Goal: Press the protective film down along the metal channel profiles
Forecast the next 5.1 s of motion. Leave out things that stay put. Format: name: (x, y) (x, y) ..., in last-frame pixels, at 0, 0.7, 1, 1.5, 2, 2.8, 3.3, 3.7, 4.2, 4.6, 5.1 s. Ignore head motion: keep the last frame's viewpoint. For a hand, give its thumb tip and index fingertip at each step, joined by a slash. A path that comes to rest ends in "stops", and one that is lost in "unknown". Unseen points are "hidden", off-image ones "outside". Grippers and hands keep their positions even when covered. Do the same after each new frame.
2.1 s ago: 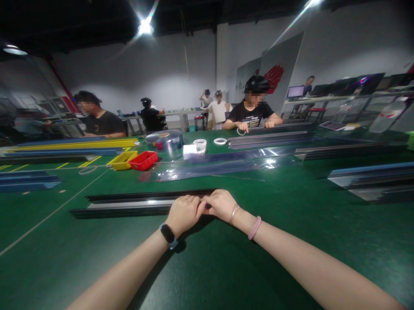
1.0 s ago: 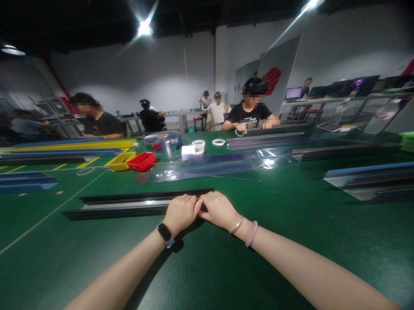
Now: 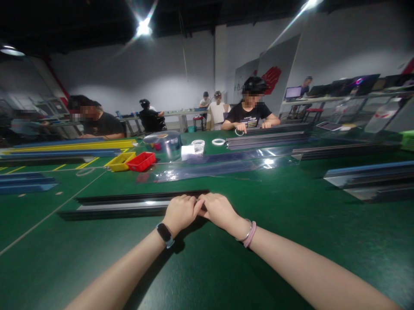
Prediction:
left hand: (202, 203)/(194, 207) (200, 202)/(195, 205) (200, 203)/(196, 205) (201, 204)/(197, 205) (201, 205)/(197, 206) (201, 205)/(200, 202) (201, 205)/(200, 203) (201, 205)/(200, 202) (202, 207)/(201, 204) stops
right hand: (197, 210)/(203, 204) (198, 209)/(203, 204) (198, 210)/(202, 203) (199, 209)/(202, 202) (200, 209)/(201, 202) (199, 208)/(202, 200) (199, 208)/(199, 198) (199, 209)/(199, 198) (203, 208)/(202, 199) (205, 208)/(202, 199) (206, 206)/(201, 198)

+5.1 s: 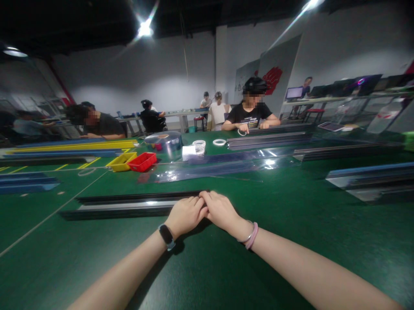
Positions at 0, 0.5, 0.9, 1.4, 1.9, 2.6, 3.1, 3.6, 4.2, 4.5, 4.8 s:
black metal channel profile: (142, 205) (142, 205) (141, 205) (142, 206) (155, 206) (157, 205) (165, 204) (165, 204) (174, 205) (184, 204) (186, 204)
left hand: (207, 209)/(205, 204) (204, 206)/(199, 205) (201, 205)/(195, 208) (200, 203)/(195, 206) stops
right hand: (208, 207)/(202, 199) (203, 208)/(202, 201) (201, 209)/(202, 205) (201, 209)/(205, 207) (216, 210)/(218, 205) (209, 212)/(211, 207) (217, 212)/(222, 205) (203, 199)/(209, 203) (217, 196)/(222, 200) (225, 193)/(229, 198) (227, 196)/(230, 198)

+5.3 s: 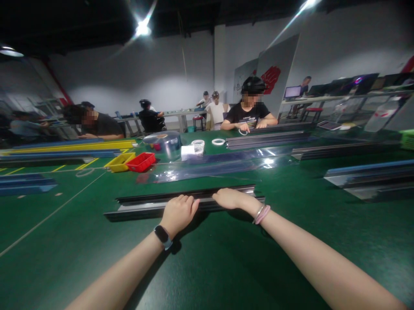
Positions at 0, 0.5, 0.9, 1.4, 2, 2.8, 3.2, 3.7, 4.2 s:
black metal channel profile: (185, 203) (192, 204) (201, 203) (202, 202) (212, 202) (220, 201) (223, 200) (233, 198) (232, 197)
right hand: (216, 199)/(218, 202) (219, 194)/(224, 199) (229, 195)/(231, 199) (214, 196)/(217, 201) (220, 194)/(226, 199) (218, 193)/(223, 200) (218, 193)/(223, 198) (226, 191)/(231, 195) (222, 192)/(226, 196)

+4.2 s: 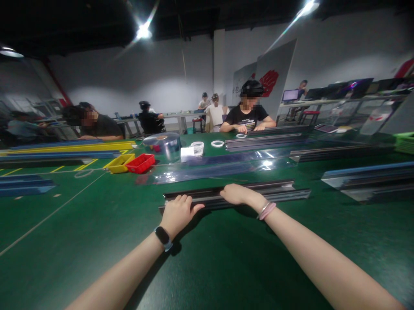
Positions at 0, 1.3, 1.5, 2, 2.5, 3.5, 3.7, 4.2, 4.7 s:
black metal channel profile: (232, 198) (240, 192) (242, 192) (243, 192) (244, 191) (256, 190) (256, 190) (251, 187) (256, 186)
left hand: (202, 206)/(191, 205) (197, 202)/(191, 204) (198, 203)/(193, 204) (198, 203)/(194, 204) (199, 204)/(195, 203) (200, 205)/(197, 204) (201, 205)/(197, 205) (203, 209)/(199, 209) (201, 209)/(199, 208)

